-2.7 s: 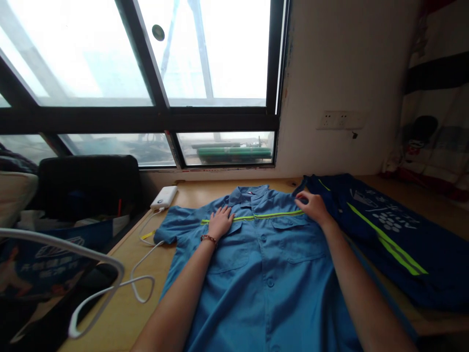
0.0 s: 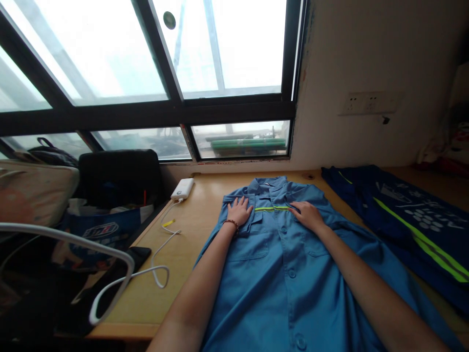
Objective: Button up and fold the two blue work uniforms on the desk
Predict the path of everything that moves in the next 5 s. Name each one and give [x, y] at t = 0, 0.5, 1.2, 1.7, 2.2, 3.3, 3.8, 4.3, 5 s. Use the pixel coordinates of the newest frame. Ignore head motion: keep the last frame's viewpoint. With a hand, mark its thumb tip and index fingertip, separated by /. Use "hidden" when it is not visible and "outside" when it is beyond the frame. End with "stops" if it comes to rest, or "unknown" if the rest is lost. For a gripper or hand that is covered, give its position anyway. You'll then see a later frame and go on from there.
light blue work shirt with reflective stripe: [286, 254] [286, 255] [286, 254] [286, 254] [284, 251] [276, 242] [279, 239] [280, 246] [280, 247]
left hand: [253, 207]/[250, 200] [246, 205]/[238, 198] [222, 198]/[221, 197] [219, 199]/[214, 187] [229, 192]/[227, 196] unknown
right hand: [290, 209]/[290, 204] [298, 207]/[302, 201] unknown

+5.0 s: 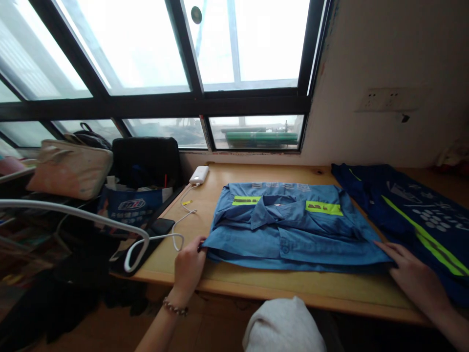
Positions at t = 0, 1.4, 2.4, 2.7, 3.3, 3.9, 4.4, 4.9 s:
light blue work shirt with reflective stripe: [286, 227] [291, 230] [326, 244] [314, 233] [282, 228] outside outside [396, 173]
left hand: [205, 246]/[208, 239] [214, 255]/[226, 246] [234, 227]/[228, 219] [235, 227]/[234, 223] [248, 227]/[242, 217] [333, 224]/[326, 217] [394, 119]/[388, 117] [334, 190]/[335, 188]
right hand: [395, 265]/[376, 242] [384, 271]/[369, 257] [443, 314]/[425, 295] [379, 226]/[358, 204] [314, 231]/[317, 226] unknown

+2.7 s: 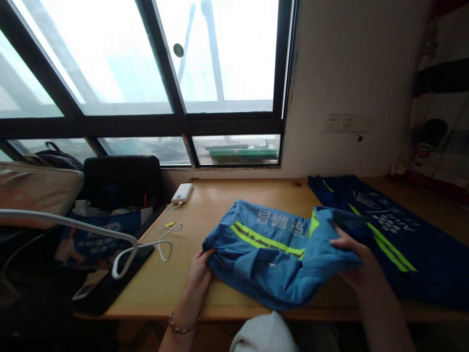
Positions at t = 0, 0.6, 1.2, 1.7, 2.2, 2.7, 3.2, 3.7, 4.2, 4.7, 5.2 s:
light blue work shirt with reflective stripe: [278, 252] [257, 248] [374, 274] [393, 162] [350, 190] [351, 194] [368, 196] [379, 211] [390, 228] [373, 224] [373, 224]
left hand: [216, 249]/[215, 244] [228, 249]/[223, 237] [298, 241]/[293, 235] [344, 146]/[341, 143] [309, 203]/[309, 201] [308, 204]/[310, 202] [308, 204]/[310, 203] [307, 204]/[310, 203] [307, 205]/[310, 204] [281, 222]/[279, 211] [268, 226]/[274, 225]
right hand: [328, 242]/[316, 222] [288, 246]/[291, 241] unknown

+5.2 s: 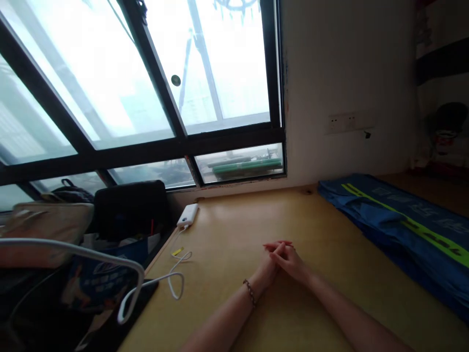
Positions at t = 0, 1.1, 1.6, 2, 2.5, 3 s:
left hand: [283, 246]/[289, 245] [279, 249]/[294, 255] [279, 249]/[295, 257] [279, 250]/[291, 247] [280, 251]/[273, 231] [280, 251]/[277, 235]

